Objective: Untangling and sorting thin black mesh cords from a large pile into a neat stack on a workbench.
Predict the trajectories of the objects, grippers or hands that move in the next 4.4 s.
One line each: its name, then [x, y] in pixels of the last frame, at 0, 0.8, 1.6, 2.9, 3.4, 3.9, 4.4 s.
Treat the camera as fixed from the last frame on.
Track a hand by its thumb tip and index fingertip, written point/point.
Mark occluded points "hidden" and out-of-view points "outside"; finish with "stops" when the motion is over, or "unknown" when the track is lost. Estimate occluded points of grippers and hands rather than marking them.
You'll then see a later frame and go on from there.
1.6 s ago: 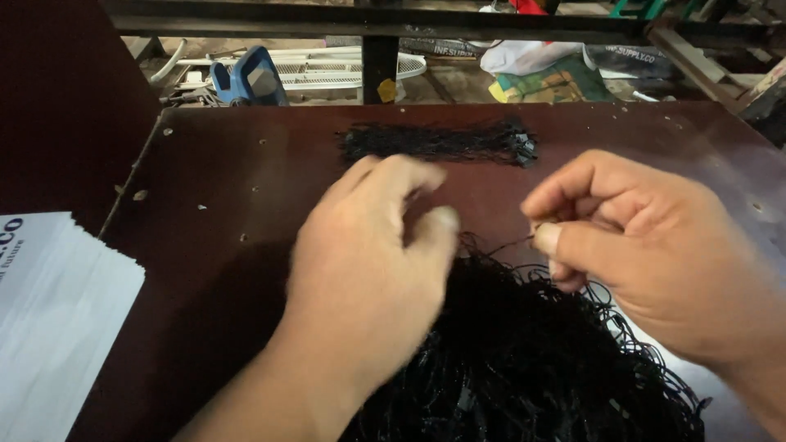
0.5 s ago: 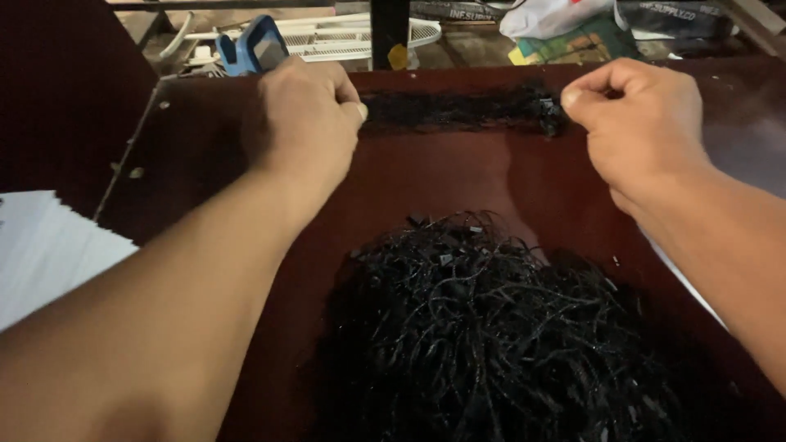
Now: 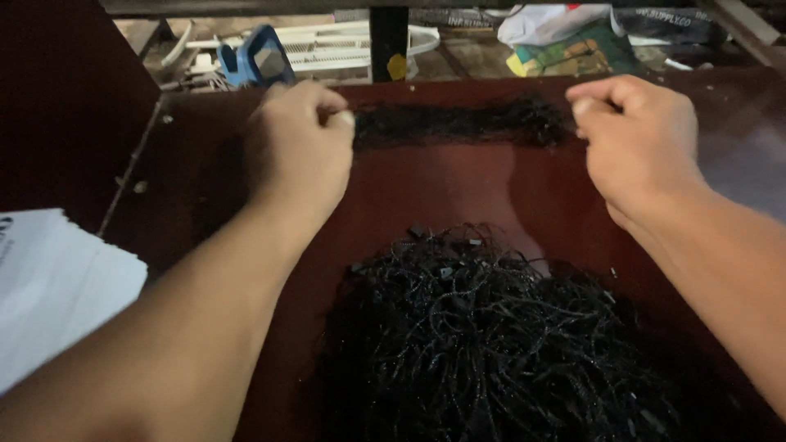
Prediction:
thin black cord: hidden hidden [501, 243] [565, 223] [564, 201] [476, 167] [458, 118]
left hand: [334, 118]/[348, 114] [423, 227]/[415, 234] [502, 241]/[487, 259] [525, 234]/[471, 138] [508, 245]/[503, 302] [351, 184]/[373, 194] [357, 126]/[358, 131]
right hand: [586, 108]/[567, 100] [525, 250]/[502, 234] [501, 271]/[513, 234] [622, 199]/[617, 186] [608, 163]/[603, 162] [598, 149]/[593, 151] [561, 103]/[561, 118]

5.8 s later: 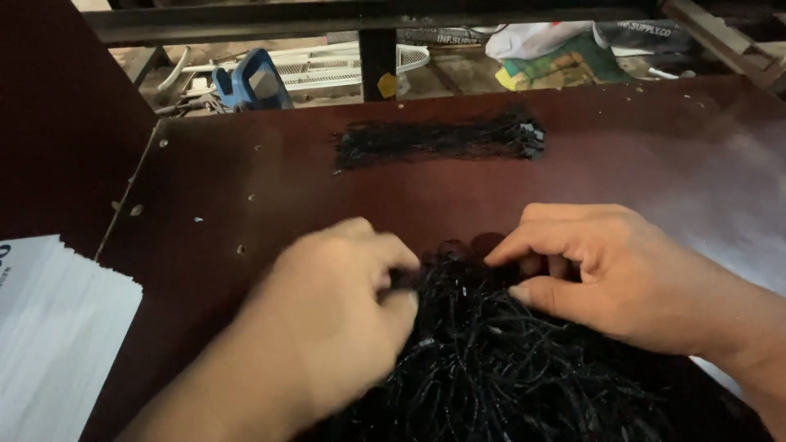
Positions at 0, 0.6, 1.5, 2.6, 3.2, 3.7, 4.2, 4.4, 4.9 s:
thin black cord: hidden hidden hidden [512, 260] [501, 266] [548, 249] [470, 190] [483, 198] [447, 138]
left hand: [405, 294]/[420, 282] [470, 293]/[430, 265] [444, 300]/[424, 304] [535, 270]/[472, 152] [486, 238]/[478, 309] [573, 270]/[567, 272] [378, 206]/[394, 215] [401, 226]/[386, 270] [341, 146]/[339, 168]
right hand: [515, 291]/[489, 275] [532, 239]/[533, 250] [520, 282]/[498, 265] [543, 229]/[548, 227] [527, 258]/[517, 243] [539, 212]/[555, 184] [560, 195]/[557, 193] [581, 167]/[581, 169] [559, 129]/[554, 131]

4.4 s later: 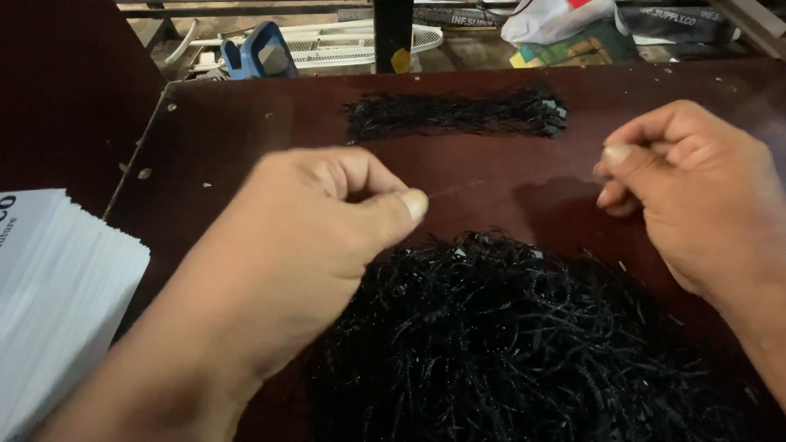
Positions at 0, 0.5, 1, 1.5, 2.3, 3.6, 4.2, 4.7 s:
thin black cord: [506, 174] [469, 112] [462, 106] hidden hidden hidden hidden hidden
left hand: [423, 197]/[406, 241] [357, 117]/[355, 140] [354, 104]/[362, 123] [340, 108]/[341, 99] [439, 266]/[429, 274] [535, 254]/[542, 237] [506, 253]/[503, 266] [537, 256]/[515, 245]
right hand: [608, 148]/[609, 150] [587, 107]/[581, 109] [570, 93]/[561, 99] [589, 89]/[575, 87] [533, 267]/[529, 284] [546, 233]/[547, 206] [594, 252]/[550, 245] [544, 281]/[518, 250]

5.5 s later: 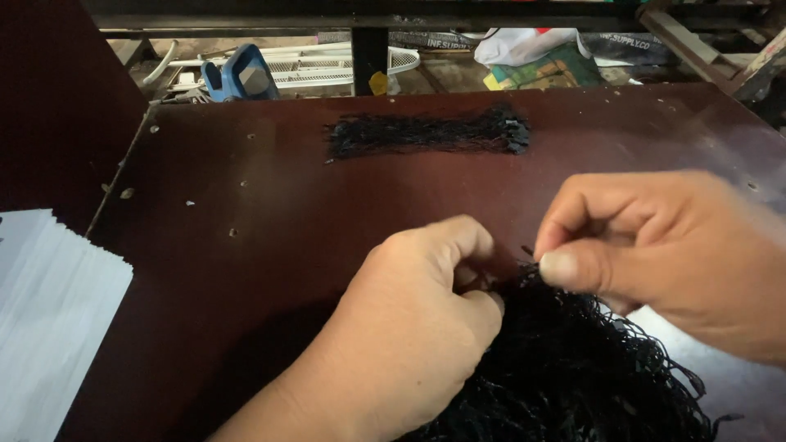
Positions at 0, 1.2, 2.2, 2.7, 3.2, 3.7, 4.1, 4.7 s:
thin black cord: [526, 265] [454, 181] [433, 126] hidden hidden hidden hidden hidden
thin black cord: hidden hidden hidden hidden hidden hidden [501, 241] [590, 199]
left hand: [491, 300]/[512, 302] [326, 180]/[336, 204] [332, 124]/[336, 140] [306, 147]/[301, 154] [432, 251]/[423, 250] [436, 263]/[428, 271] [477, 222]/[476, 202] [572, 265]/[569, 288]
right hand: [538, 263]/[549, 271] [565, 184]/[558, 179] [525, 119]/[521, 123] [551, 180]/[536, 173] [507, 259]/[480, 237] [527, 245]/[496, 253] [518, 237]/[483, 206] [640, 111]/[602, 108]

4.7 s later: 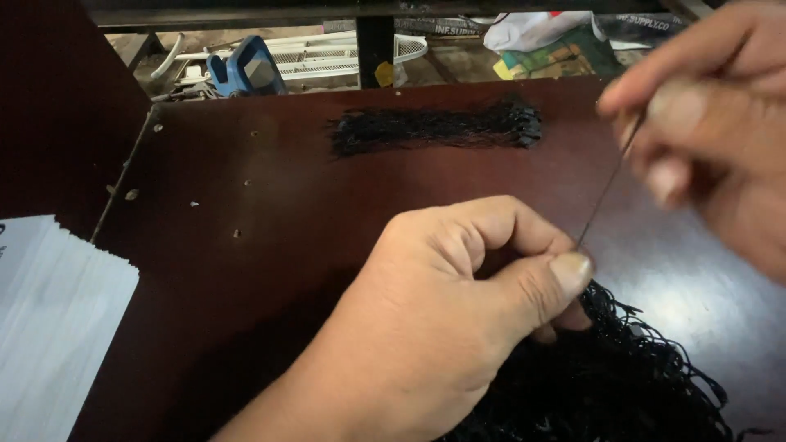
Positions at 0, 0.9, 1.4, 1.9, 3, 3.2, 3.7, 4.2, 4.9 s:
thin black cord: [604, 194] [469, 183] [443, 120] hidden hidden hidden hidden hidden hidden
thin black cord: hidden hidden hidden hidden hidden hidden hidden [485, 232] [494, 215]
left hand: [584, 266]/[581, 290] [349, 183]/[345, 212] [330, 123]/[341, 141] [299, 125]/[302, 113] [464, 246]/[447, 259] [429, 284]/[435, 291] [456, 275]/[444, 280] [440, 249]/[465, 234] [410, 269]/[453, 293]
right hand: [661, 97]/[618, 95] [593, 153]/[592, 166] [551, 109]/[545, 117] [571, 103]/[561, 91] [527, 225]/[506, 229] [504, 256]/[488, 254] [499, 260]/[469, 256] [506, 235]/[496, 220] [537, 195]/[539, 197]

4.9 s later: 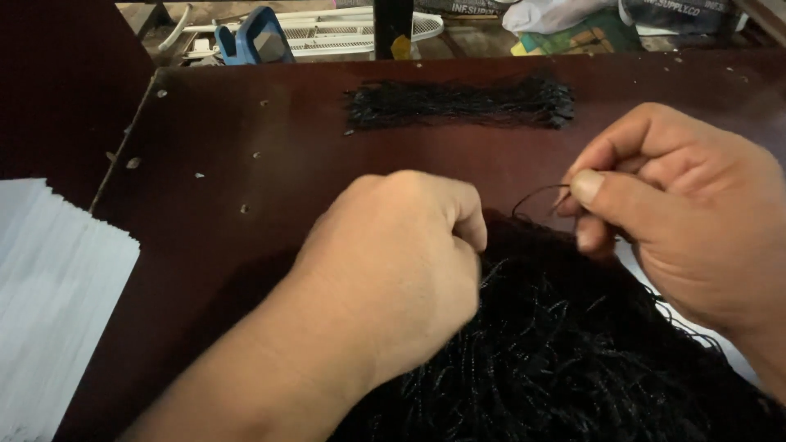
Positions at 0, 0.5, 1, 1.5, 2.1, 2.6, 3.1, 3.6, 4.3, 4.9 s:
thin black cord: [523, 200] [566, 202] [588, 188] [593, 188] [508, 117] [475, 82] [472, 91] hidden hidden hidden
left hand: [433, 257]/[478, 285] [683, 226]/[568, 116] [602, 209]/[586, 251] [634, 254]/[607, 215] [380, 135]/[382, 169] [366, 77]/[371, 85] [362, 92]/[376, 101] [428, 162]/[420, 193] [573, 325]/[519, 254] [485, 251]/[474, 255]
right hand: [574, 179]/[577, 182] [565, 162]/[570, 157] [593, 229]/[532, 167] [652, 178]/[607, 152] [626, 83]/[644, 78] [580, 75]/[578, 88] [567, 77]/[566, 82] [524, 252]/[502, 231] [605, 296]/[562, 269] [555, 233]/[534, 231]

